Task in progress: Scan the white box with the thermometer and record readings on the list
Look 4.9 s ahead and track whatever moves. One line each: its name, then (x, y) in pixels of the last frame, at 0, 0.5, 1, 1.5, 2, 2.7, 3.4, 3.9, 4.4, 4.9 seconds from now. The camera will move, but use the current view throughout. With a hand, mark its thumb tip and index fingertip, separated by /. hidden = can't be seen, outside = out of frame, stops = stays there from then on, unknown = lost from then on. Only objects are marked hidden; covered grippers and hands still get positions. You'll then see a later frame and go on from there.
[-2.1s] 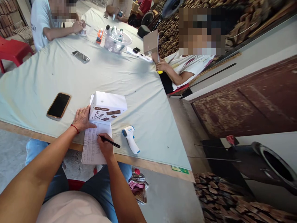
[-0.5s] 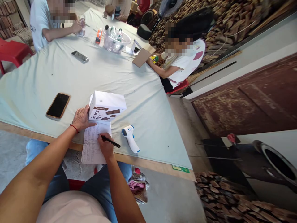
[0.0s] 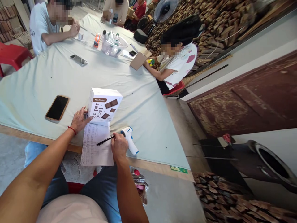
white and blue infrared thermometer: (129, 139) (126, 134) (110, 109) (110, 109) (110, 110) (137, 135) (128, 142) stops
black pen: (106, 140) (103, 140) (103, 140) (103, 140) (103, 140) (103, 140) (103, 140) (117, 142) (109, 143) (108, 143)
left hand: (91, 117)/(87, 107) (88, 113)/(88, 110) (88, 114)/(88, 111) (89, 114)/(89, 111) (89, 115)/(88, 112) (91, 119)/(87, 107) (92, 122)/(89, 109) (93, 129)/(90, 108) stops
right hand: (114, 138)/(112, 134) (123, 137)/(126, 136) (105, 111)/(106, 116) (105, 111)/(106, 115) (104, 111)/(106, 115) (130, 137)/(129, 139) (112, 137)/(108, 134) (107, 139)/(107, 139) (100, 139)/(100, 140) (99, 139)/(99, 141)

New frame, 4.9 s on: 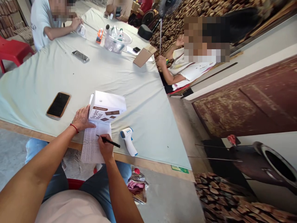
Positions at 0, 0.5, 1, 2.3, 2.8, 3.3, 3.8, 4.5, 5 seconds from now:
white and blue infrared thermometer: (129, 141) (129, 141) (129, 141) (129, 141) (129, 141) (126, 135) (113, 113) (111, 109) (116, 114)
black pen: (109, 141) (109, 141) (109, 141) (111, 138) (100, 125) (98, 131) stops
left hand: (94, 126)/(91, 106) (94, 126)/(91, 105) (95, 126)/(91, 105) (92, 118)/(89, 104) (90, 111)/(89, 106) stops
right hand: (100, 137)/(100, 139) (101, 137)/(100, 138) (100, 137)/(100, 139) (111, 134)/(109, 131) (110, 131)/(110, 126) (123, 138)/(126, 136) (107, 115)/(105, 114) (106, 110)/(104, 112) (110, 119)/(108, 117)

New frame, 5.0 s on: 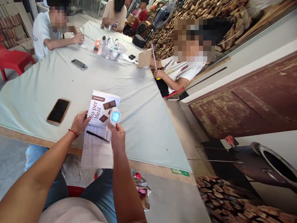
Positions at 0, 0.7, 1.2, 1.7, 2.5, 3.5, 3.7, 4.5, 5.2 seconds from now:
white and blue infrared thermometer: (114, 119) (128, 137) (129, 143) stops
black pen: (98, 136) (98, 136) (98, 135) (118, 147) (108, 146) stops
left hand: (90, 117)/(89, 112) (91, 120)/(89, 112) (93, 124)/(90, 114) (93, 128)/(90, 114) stops
right hand: (109, 123)/(107, 122) (125, 142)/(128, 138) (105, 140)/(103, 139) (104, 141)/(103, 141) (98, 142)/(97, 143) stops

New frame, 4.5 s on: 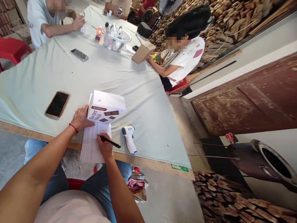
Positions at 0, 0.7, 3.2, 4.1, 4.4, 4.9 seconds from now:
white Super Meal box: (106, 106) (106, 106) (103, 101) (103, 103) (103, 103) (104, 107)
white and blue infrared thermometer: (129, 138) (129, 138) hidden (133, 131) (134, 134) (132, 140)
black pen: (109, 141) (110, 141) (103, 127) (103, 127) (103, 127) (107, 129)
left hand: (93, 124)/(89, 105) (93, 124)/(90, 105) (90, 111)/(90, 108) (91, 113)/(89, 107) (91, 114)/(88, 106) (91, 118)/(89, 108)

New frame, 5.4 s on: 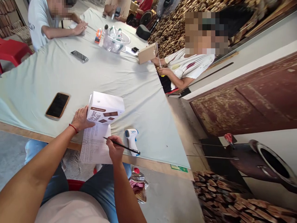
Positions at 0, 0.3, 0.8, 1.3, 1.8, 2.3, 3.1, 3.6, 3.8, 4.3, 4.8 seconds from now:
white Super Meal box: (105, 107) (105, 107) (105, 107) (105, 107) (105, 107) (105, 107) (105, 107) (105, 107) (104, 103) (102, 103) (98, 102)
white and blue infrared thermometer: (132, 141) (132, 141) (132, 141) (132, 141) (132, 141) (132, 141) (132, 141) (132, 141) (132, 141) (131, 135) (125, 122)
black pen: (122, 146) (109, 142) (108, 142) (109, 143) (109, 143) (109, 143) (110, 143) (113, 146) (105, 134) (105, 126) (105, 126)
left hand: (93, 124)/(91, 108) (94, 126)/(90, 105) (94, 126)/(91, 107) (93, 126)/(90, 106) (93, 126)/(90, 107) (93, 126)/(90, 107) (93, 126)/(90, 106) (91, 119)/(90, 107) (91, 114)/(88, 106) (90, 113)/(87, 107) (87, 111)/(86, 105)
right hand: (110, 139)/(109, 139) (100, 139)/(99, 139) (99, 139)/(98, 140) (99, 139)/(98, 140) (100, 139)/(99, 140) (100, 139)/(99, 140) (101, 139)/(100, 140) (110, 137)/(107, 133) (113, 136)/(112, 133) (127, 139)/(132, 137) unknown

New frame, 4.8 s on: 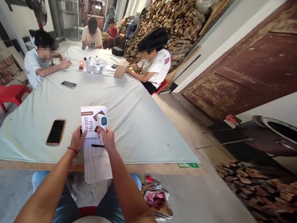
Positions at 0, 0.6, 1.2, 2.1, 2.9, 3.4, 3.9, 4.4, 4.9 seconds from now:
white Super Meal box: (93, 121) (91, 116) (92, 117) (95, 126) (100, 127) stops
white and blue infrared thermometer: (119, 135) (102, 118) (112, 127) (129, 147) stops
black pen: (98, 146) (98, 146) (98, 146) (101, 145) (112, 159) stops
left hand: (85, 132)/(83, 126) (83, 127)/(84, 125) (83, 127)/(84, 124) (87, 144)/(83, 134) (92, 156)/(85, 141) stops

